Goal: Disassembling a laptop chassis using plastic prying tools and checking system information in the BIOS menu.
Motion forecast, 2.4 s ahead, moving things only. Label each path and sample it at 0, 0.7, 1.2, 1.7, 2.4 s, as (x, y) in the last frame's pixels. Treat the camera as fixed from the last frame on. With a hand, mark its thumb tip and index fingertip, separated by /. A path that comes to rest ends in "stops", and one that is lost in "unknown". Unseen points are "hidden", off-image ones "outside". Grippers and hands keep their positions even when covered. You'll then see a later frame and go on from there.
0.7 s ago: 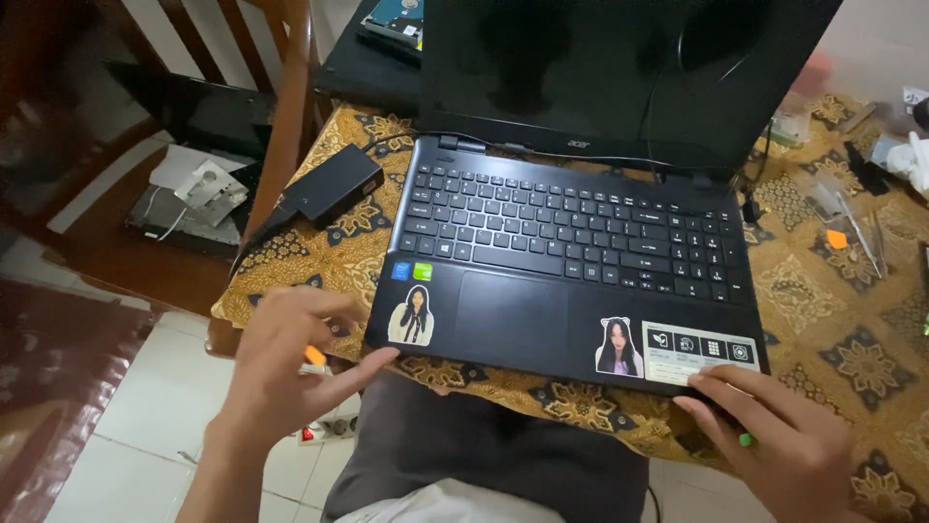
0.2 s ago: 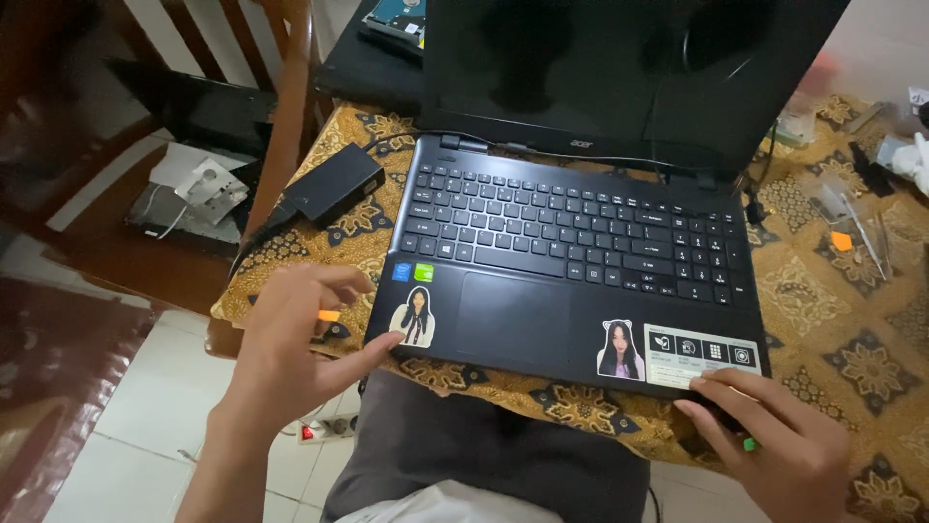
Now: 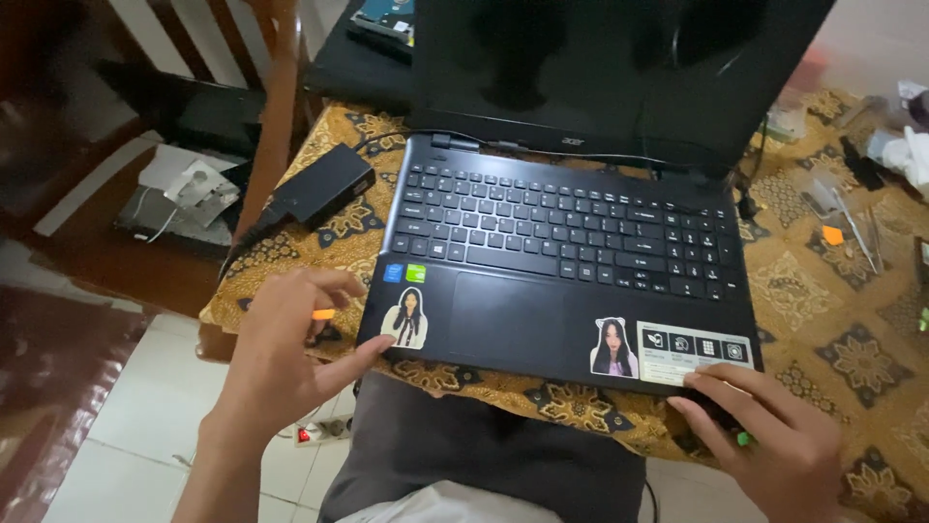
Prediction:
orange plastic pry stick: (322, 314) (364, 255) (425, 163) (427, 172) (390, 168)
green-handled screwdriver: (743, 437) (793, 421) (822, 258) (788, 270) (870, 204)
left hand: (387, 348)/(340, 312) (376, 269)/(358, 261) (421, 168)/(438, 152) (422, 175)/(440, 154) (388, 176)/(399, 135)
right hand: (679, 409)/(692, 379) (732, 384)/(743, 357) (762, 243)/(769, 224) (736, 260)/(739, 240) (822, 194)/(809, 198)

